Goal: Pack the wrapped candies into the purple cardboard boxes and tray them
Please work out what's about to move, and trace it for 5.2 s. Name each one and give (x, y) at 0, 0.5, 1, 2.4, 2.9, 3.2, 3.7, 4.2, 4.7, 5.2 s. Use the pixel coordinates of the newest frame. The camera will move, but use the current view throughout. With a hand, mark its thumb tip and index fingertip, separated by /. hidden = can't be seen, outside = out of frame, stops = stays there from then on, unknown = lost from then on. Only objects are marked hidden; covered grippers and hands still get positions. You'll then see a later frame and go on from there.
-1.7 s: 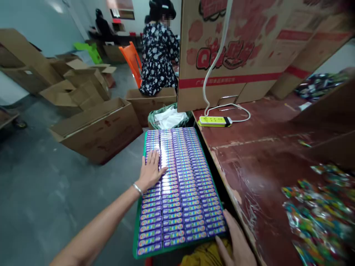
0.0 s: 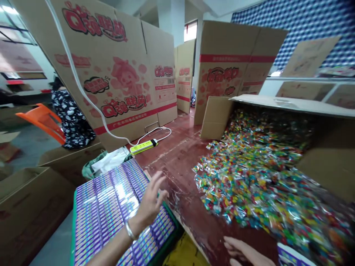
small purple candy box: (288, 256) (288, 256) (288, 256) (282, 261) (271, 259) (259, 244) (260, 253) (260, 262) (261, 265) outside
left hand: (165, 192)/(165, 178) (236, 251)/(242, 231) outside outside/(293, 243) (281, 256)/(283, 264) (260, 235)/(259, 235) (256, 245)/(253, 226) (257, 246)/(247, 227) (257, 256)/(254, 228) (255, 248)/(248, 237)

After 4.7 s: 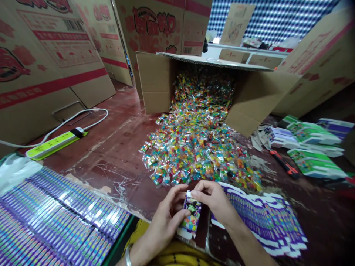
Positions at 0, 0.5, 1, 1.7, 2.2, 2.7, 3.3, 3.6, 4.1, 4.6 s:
small purple candy box: (191, 216) (189, 220) (159, 205) (181, 199) (185, 203) (183, 214) (183, 211) (181, 212) (172, 209) (76, 159)
clear-wrapped colorful candy packet: hidden hidden (178, 177) (180, 186) hidden hidden hidden hidden hidden hidden
left hand: (188, 210)/(188, 188) (186, 205)/(183, 198) (156, 213)/(158, 199) (182, 207)/(181, 198) (183, 208)/(175, 185) (182, 208)/(178, 199) (183, 210)/(179, 193) (181, 209)/(181, 193) (171, 199)/(169, 191) (74, 148)/(71, 146)
right hand: (191, 192)/(197, 198) (194, 201)/(192, 198) (189, 176)/(180, 176) (187, 180)/(186, 184) (190, 196)/(189, 185) (188, 200)/(184, 197) (183, 193)/(187, 197) (184, 193)/(185, 201) (179, 197)/(175, 190) (193, 191)/(191, 187)

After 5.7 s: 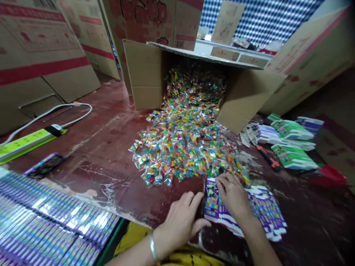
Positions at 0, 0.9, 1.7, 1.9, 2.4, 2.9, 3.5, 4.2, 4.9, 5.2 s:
small purple candy box: (212, 198) (212, 198) (198, 211) (195, 201) (191, 205) (184, 199) (185, 202) (181, 206) (177, 206) (171, 221)
left hand: (210, 227)/(205, 196) (210, 219)/(207, 193) (202, 233)/(210, 204) (198, 231)/(204, 196) (184, 244)/(198, 202) (187, 205)/(190, 204) (183, 200)/(181, 183) (179, 205)/(176, 192) (175, 199)/(172, 186) (172, 213)/(166, 199)
right hand: (217, 181)/(214, 182) (225, 185)/(222, 181) (202, 217)/(200, 215) (208, 199)/(208, 199) unknown

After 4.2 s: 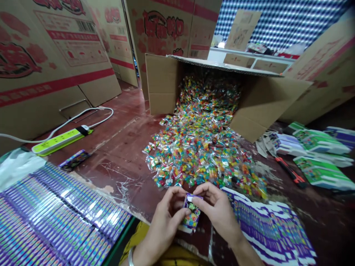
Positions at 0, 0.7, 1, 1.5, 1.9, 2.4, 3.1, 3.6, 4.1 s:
small purple candy box: (191, 212) (186, 211) (180, 226) (144, 203) (154, 204) (175, 206) (188, 213) stops
clear-wrapped colorful candy packet: hidden hidden hidden (179, 182) (183, 181) (178, 195) hidden hidden hidden
left hand: (190, 210)/(187, 197) (186, 204)/(183, 191) (182, 218)/(177, 203) (143, 207)/(148, 191) (155, 205)/(157, 203) (176, 210)/(177, 204) (189, 214)/(187, 200) (189, 213)/(180, 198) (187, 217)/(186, 195)
right hand: (194, 198)/(197, 198) (189, 228)/(188, 190) (192, 239)/(184, 193) (180, 193)/(179, 184) (187, 183)/(183, 185) (184, 190)/(181, 194) (194, 204)/(191, 201) (190, 201)/(194, 202) (190, 196)/(194, 204)

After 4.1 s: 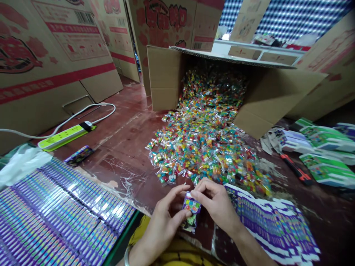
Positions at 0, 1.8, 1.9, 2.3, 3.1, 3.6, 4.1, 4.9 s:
small purple candy box: (191, 211) hidden (77, 154) stops
small purple candy box: hidden (231, 206) (231, 206) (231, 206) (216, 206) (197, 205) (196, 202) (196, 219)
right hand: (194, 192)/(198, 200) (247, 195)/(241, 188) (247, 193)/(241, 191) (234, 190)/(231, 186) (224, 216)/(217, 199) (212, 210)/(209, 198) (202, 198)/(202, 184) (200, 200)/(204, 200)

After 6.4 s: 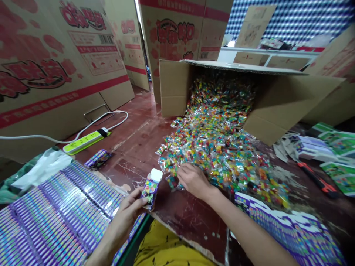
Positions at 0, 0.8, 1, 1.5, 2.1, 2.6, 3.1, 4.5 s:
small purple candy box: (150, 191) (191, 204) (189, 199) (198, 206) (200, 210) (199, 211) (192, 208) (103, 158)
clear-wrapped colorful candy packet: (176, 177) (190, 190) (188, 186) hidden hidden hidden hidden hidden
left hand: (149, 196)/(152, 188) (189, 213)/(189, 195) (190, 208)/(182, 182) (194, 213)/(191, 189) (196, 210)/(189, 193) (193, 216)/(189, 191) (189, 206)/(186, 189) (148, 176)/(140, 165)
right hand: (181, 175)/(179, 178) (190, 180)/(187, 181) (204, 177)/(199, 176) (200, 199)/(199, 187) (202, 199)/(202, 194) (197, 193)/(201, 198) (191, 231)/(191, 187) (260, 209)/(254, 204)

